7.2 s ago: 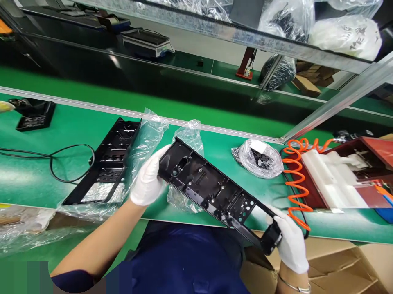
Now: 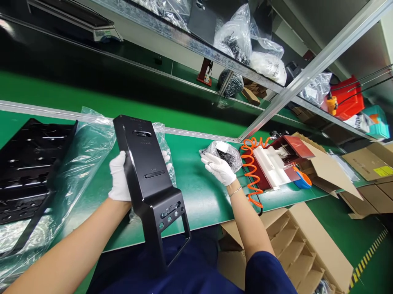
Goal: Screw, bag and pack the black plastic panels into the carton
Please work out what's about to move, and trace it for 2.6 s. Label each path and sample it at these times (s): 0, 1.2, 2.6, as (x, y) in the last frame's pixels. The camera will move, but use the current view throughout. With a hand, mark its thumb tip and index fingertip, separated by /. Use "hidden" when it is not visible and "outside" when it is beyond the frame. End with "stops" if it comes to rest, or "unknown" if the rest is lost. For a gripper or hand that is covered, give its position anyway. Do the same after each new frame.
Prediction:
black plastic panel: (150, 184) (152, 186) (160, 196)
small black plastic clip: hidden (199, 169) (151, 141)
left hand: (129, 149)/(157, 147) (129, 149)/(159, 147) (135, 159)/(168, 157)
right hand: (209, 164)/(205, 154) (198, 168)/(195, 166) (154, 136)/(163, 131)

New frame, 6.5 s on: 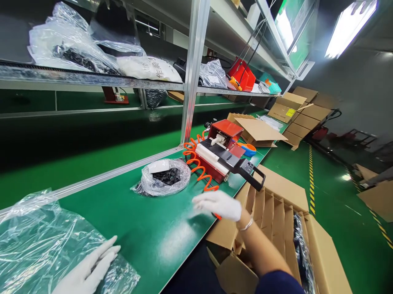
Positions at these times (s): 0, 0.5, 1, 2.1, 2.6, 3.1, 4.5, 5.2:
black plastic panel: (232, 161) (232, 161) (232, 161) (234, 163) (254, 177) (260, 177) (72, 176) (82, 163)
right hand: (199, 200)/(193, 200) (175, 218)/(184, 227) (176, 217)/(183, 227) (248, 177)/(247, 172) (281, 183)/(280, 191) (314, 186)/(310, 179) (114, 233)/(125, 205) (109, 229)/(124, 195)

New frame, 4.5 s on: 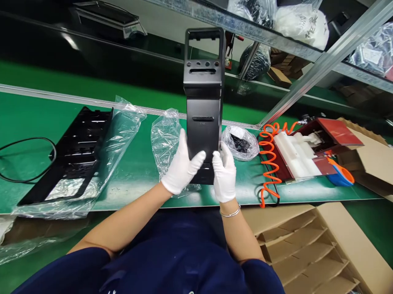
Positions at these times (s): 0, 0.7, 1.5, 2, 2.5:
black plastic panel: (203, 106) (213, 101) (189, 117) (186, 125) (200, 128)
right hand: (216, 153)/(220, 143) (217, 148)/(224, 135) (192, 186)/(192, 154) (200, 172)/(196, 159) (240, 160)/(237, 149)

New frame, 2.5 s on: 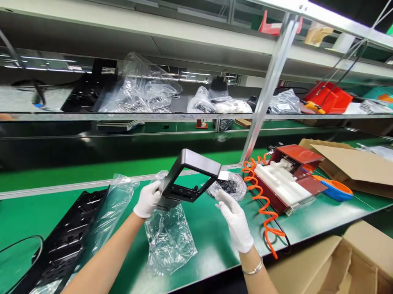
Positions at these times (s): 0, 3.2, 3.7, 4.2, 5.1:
black plastic panel: (184, 181) hidden hidden (231, 229) (211, 227)
clear plastic bag: (169, 233) (156, 191) (155, 190) (154, 185) (173, 195)
left hand: (165, 188)/(162, 194) (167, 221)/(164, 225) (170, 196)/(167, 202) (171, 193)/(170, 199) (198, 219)/(197, 224)

